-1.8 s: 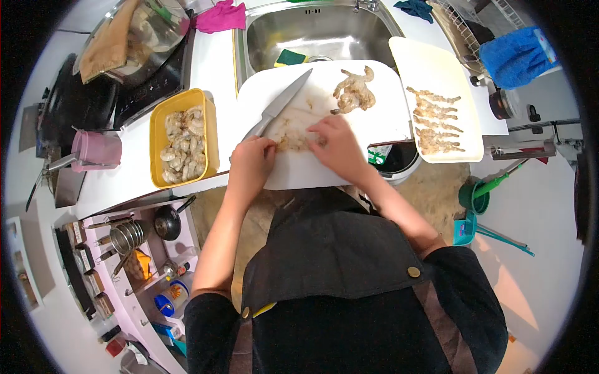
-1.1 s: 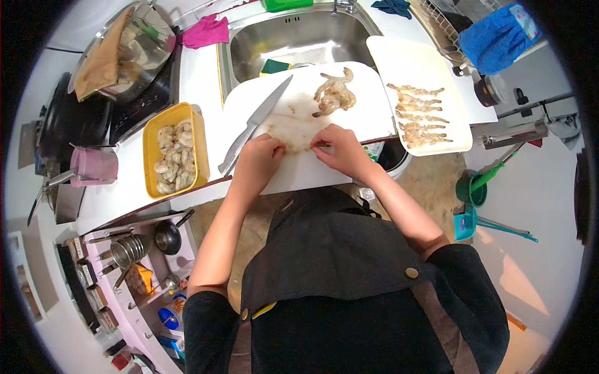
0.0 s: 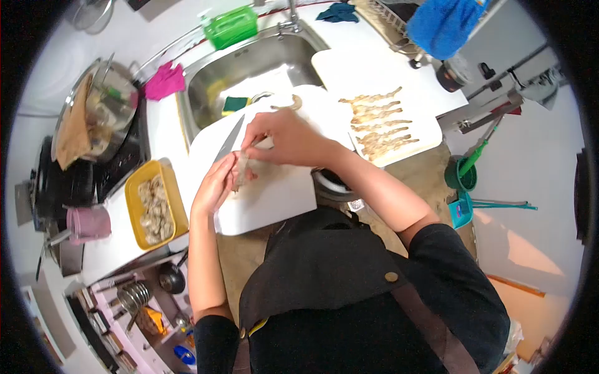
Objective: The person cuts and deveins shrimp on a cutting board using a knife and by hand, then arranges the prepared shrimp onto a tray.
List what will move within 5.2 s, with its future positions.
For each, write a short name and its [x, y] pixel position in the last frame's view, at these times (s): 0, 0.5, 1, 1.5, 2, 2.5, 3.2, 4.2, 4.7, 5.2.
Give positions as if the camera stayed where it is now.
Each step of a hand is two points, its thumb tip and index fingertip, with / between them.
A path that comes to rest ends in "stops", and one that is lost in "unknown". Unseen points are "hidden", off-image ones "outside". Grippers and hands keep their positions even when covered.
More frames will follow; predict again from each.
steel kitchen knife: [229, 142] [229, 142] [229, 139] [221, 166] [228, 185] [244, 191] [236, 191] [239, 190] [232, 209] [239, 197]
peeled raw shrimp: [242, 165] [370, 88] stops
peeled raw shrimp: hidden hidden hidden [287, 124] [247, 176] [250, 185] [252, 171] [256, 167] [258, 165] [259, 170]
left hand: [236, 155]/[251, 156] [356, 91]/[354, 88] [230, 158]/[230, 140] [210, 204]/[202, 181] [224, 215]/[218, 190] [232, 221]/[233, 198] [226, 216]/[227, 195] [228, 215]/[230, 194] [217, 243]/[219, 224] [230, 223]/[231, 202]
right hand: [251, 154]/[249, 147] [390, 86]/[388, 84] [309, 102]/[304, 96] [281, 116]/[278, 110] [251, 168]/[255, 168] [256, 186]/[259, 179] [256, 178]/[259, 175] [257, 177]/[259, 172] [257, 173]/[260, 165] [258, 175]/[260, 167]

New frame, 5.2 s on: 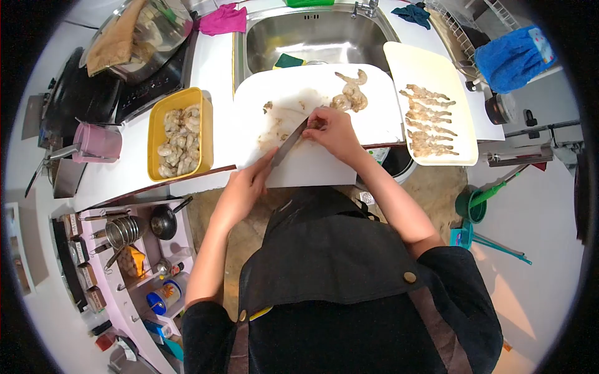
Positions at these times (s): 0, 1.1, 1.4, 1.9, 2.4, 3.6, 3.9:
steel kitchen knife: [285, 149] [266, 110] stops
peeled raw shrimp: [310, 128] [308, 144] [309, 143] [309, 141] [295, 143] [283, 142] [279, 140]
left hand: [267, 172]/[274, 151] [296, 150]/[298, 143] [304, 145]/[305, 144] [305, 143]/[305, 141] [288, 142]/[291, 140] [274, 144]/[275, 141] [267, 144]/[270, 138]
right hand: [307, 133]/[312, 126] [319, 147]/[318, 139] [317, 146]/[317, 140] [311, 145]/[315, 140] [300, 148]/[301, 144] [284, 147]/[280, 144] [280, 144]/[279, 141]

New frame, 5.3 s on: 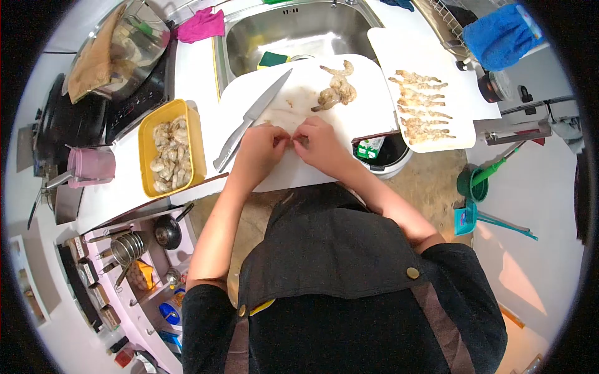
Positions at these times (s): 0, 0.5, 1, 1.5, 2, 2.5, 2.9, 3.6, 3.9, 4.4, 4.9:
peeled raw shrimp: [291, 141] [292, 139] [296, 141] [294, 142] [288, 141] [287, 142] [258, 136] [410, 68] stops
left hand: [283, 142]/[287, 136] [288, 142]/[290, 140] [300, 140]/[300, 142] [310, 140]/[310, 139] [254, 146]/[256, 143] [252, 146]/[254, 146] [242, 135]/[249, 127] [389, 64]/[391, 65] [395, 59]/[393, 56] [400, 77]/[398, 71] [394, 64]/[395, 63]
right hand: [296, 143]/[297, 138] [297, 145]/[295, 139] [308, 144]/[308, 138] [322, 144]/[321, 137] [321, 145]/[321, 139] [322, 142]/[322, 138] [266, 137]/[266, 128] [432, 69]/[431, 66] [432, 70]/[431, 68] [428, 80]/[427, 78] [423, 71]/[421, 68]

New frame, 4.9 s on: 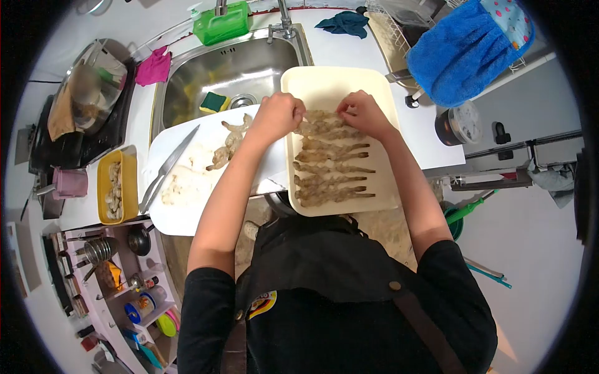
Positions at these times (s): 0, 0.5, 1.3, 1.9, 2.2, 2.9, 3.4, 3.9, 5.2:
steel kitchen knife: [167, 166] [167, 166] [167, 166] [167, 166] [167, 166] [166, 166] [155, 193] [173, 201] [177, 194]
peeled raw shrimp: hidden hidden hidden hidden hidden [232, 150] [182, 184] [182, 192] [195, 180]
left hand: [296, 113]/[301, 111] [305, 148]/[304, 144] [302, 126]/[303, 122] [301, 118]/[300, 113] [272, 125]/[279, 113] [148, 200]/[145, 184] [142, 220]/[141, 205] [162, 228]/[161, 206] [162, 215]/[168, 195]
right hand: [343, 115]/[340, 112] [348, 148]/[345, 145] [350, 129]/[349, 125] [350, 118]/[349, 114] [339, 119]/[340, 113] [236, 152]/[232, 142] [188, 182]/[184, 175] [189, 194]/[191, 190] [193, 185]/[194, 180]

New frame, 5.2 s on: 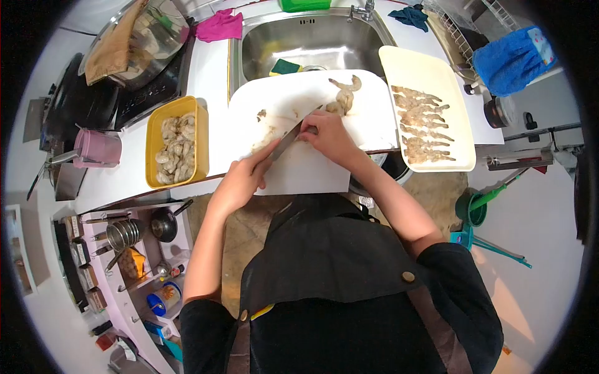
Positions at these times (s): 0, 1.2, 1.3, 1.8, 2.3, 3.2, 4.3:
steel kitchen knife: [284, 144] [255, 111] [261, 113] [266, 118] stops
peeled raw shrimp: [305, 131] [274, 138] [285, 142] [307, 151] [312, 148] [288, 150] [282, 147]
left hand: [268, 164]/[276, 143] [247, 140]/[251, 120] [252, 138]/[260, 117] [298, 155]/[300, 151] [306, 149]/[308, 149] [283, 153]/[284, 147] [274, 148]/[277, 144]
right hand: [302, 136]/[304, 131] [283, 131]/[279, 124] [299, 137]/[294, 131] [321, 151]/[318, 146] [317, 150]/[321, 146] [293, 153]/[294, 150] [288, 152]/[287, 147]

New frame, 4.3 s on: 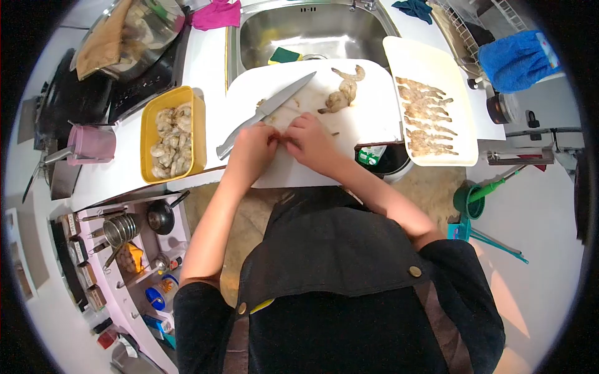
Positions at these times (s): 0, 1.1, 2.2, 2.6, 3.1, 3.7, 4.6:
peeled raw shrimp: [283, 138] [306, 136] [303, 137] [302, 136] [258, 137] [402, 80] [428, 74]
left hand: [275, 140]/[278, 136] [304, 137]/[306, 136] [273, 134]/[275, 132] [276, 141]/[279, 138] [251, 115]/[268, 111] [377, 74]/[377, 74] [257, 127]/[258, 108]
right hand: [289, 143]/[288, 138] [315, 140]/[316, 137] [334, 135]/[334, 129] [331, 134]/[332, 132] [267, 132]/[262, 126] [430, 84]/[429, 80] [356, 81]/[350, 78]

